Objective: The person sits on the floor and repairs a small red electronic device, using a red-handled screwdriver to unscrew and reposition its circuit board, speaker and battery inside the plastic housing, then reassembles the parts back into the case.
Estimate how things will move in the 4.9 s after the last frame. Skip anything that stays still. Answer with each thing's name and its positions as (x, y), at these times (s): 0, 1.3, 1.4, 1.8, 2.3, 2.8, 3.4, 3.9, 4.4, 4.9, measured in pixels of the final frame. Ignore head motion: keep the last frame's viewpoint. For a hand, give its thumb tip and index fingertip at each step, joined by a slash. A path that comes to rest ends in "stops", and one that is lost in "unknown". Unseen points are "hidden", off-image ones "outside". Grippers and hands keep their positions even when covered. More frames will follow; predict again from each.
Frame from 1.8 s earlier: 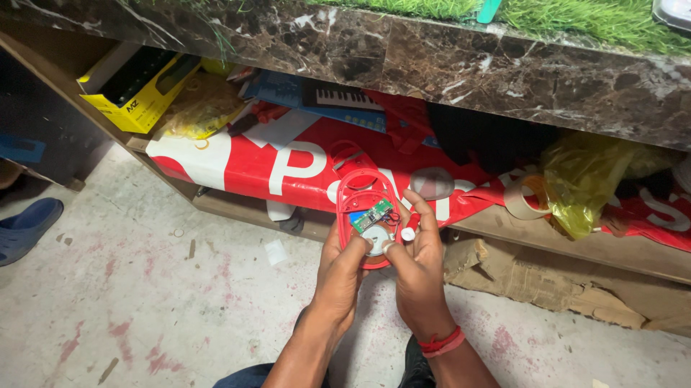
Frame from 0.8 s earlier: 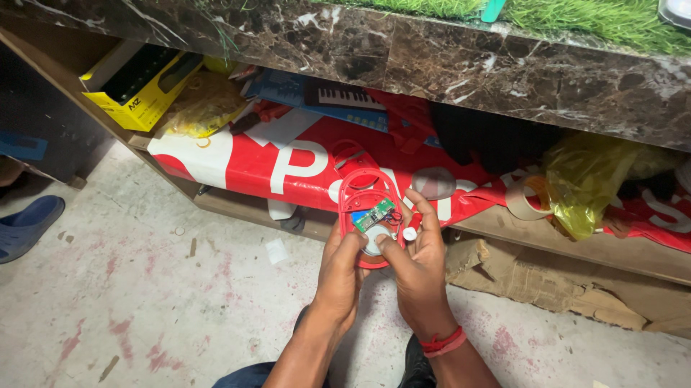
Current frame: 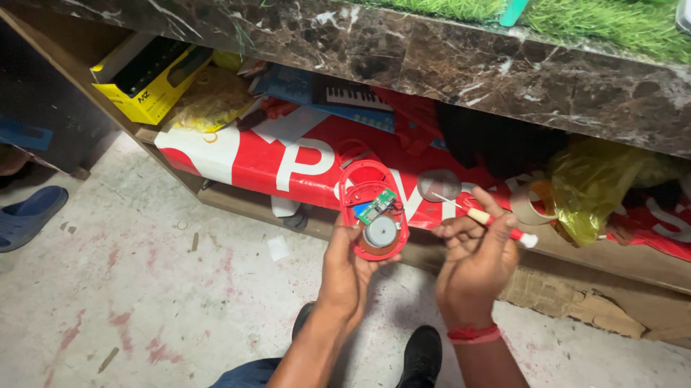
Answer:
red plastic speaker housing with electronics: (374, 211) (357, 202) (358, 202) (365, 205) (364, 205) (364, 206) (366, 207) (362, 206) (358, 207) (369, 209)
red-handled screwdriver: (486, 220) (443, 248) (441, 248) (440, 249) (443, 243) (442, 238) (442, 237) (436, 241) (449, 236) (451, 235)
left hand: (353, 224)/(372, 201) (320, 209)/(366, 194) (323, 210)/(367, 194) (352, 217)/(366, 191) (350, 220)/(371, 197) (361, 227)/(373, 200) (370, 233)/(377, 203) (372, 228)/(370, 199) (367, 222)/(363, 201) (384, 230)/(373, 194)
right hand: (508, 218)/(475, 198) (424, 241)/(429, 235) (423, 243)/(427, 236) (420, 245)/(425, 235) (428, 237)/(429, 234) (431, 231)/(429, 230) (428, 234)/(429, 228) (422, 237)/(423, 231) (437, 233)/(433, 222) (410, 234)/(431, 212)

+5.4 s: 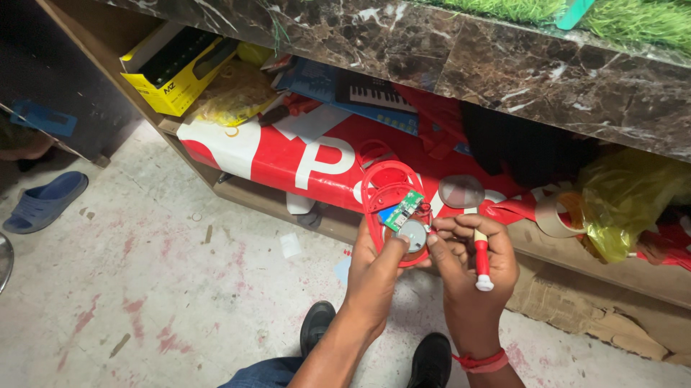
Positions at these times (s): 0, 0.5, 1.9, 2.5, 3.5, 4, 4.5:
red-handled screwdriver: (480, 241) (455, 248) (454, 246) (455, 247) (456, 248) (453, 243) (453, 240)
left hand: (403, 235)/(405, 204) (374, 216)/(396, 207) (408, 246)/(411, 220) (409, 243)/(417, 222) (410, 243)/(417, 221) (402, 234)/(411, 220) (409, 244)/(413, 223)
right hand: (434, 239)/(459, 217) (421, 247)/(431, 231) (422, 247)/(430, 230) (424, 247)/(434, 231) (423, 245)/(435, 233) (418, 246)/(430, 229) (419, 240)/(431, 225)

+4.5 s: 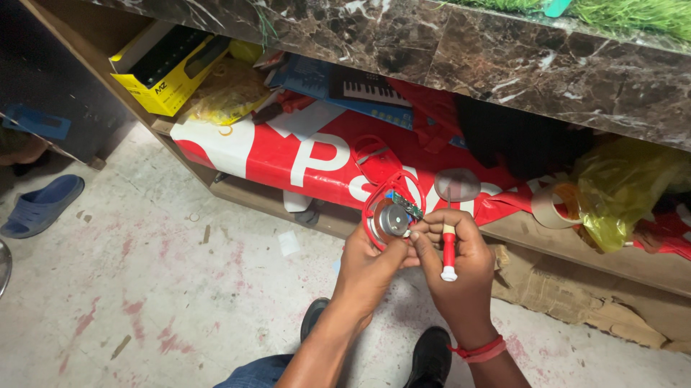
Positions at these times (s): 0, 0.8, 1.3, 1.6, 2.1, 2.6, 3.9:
red plastic speaker housing with electronics: (393, 211) (396, 209) (395, 209) (394, 207) (395, 208) (396, 208) (390, 228)
left hand: (405, 239)/(409, 217) (404, 238)/(413, 216) (402, 238)/(411, 223) (401, 236)/(410, 224) (402, 241)/(413, 225) (402, 241)/(412, 224) (384, 226)/(400, 213)

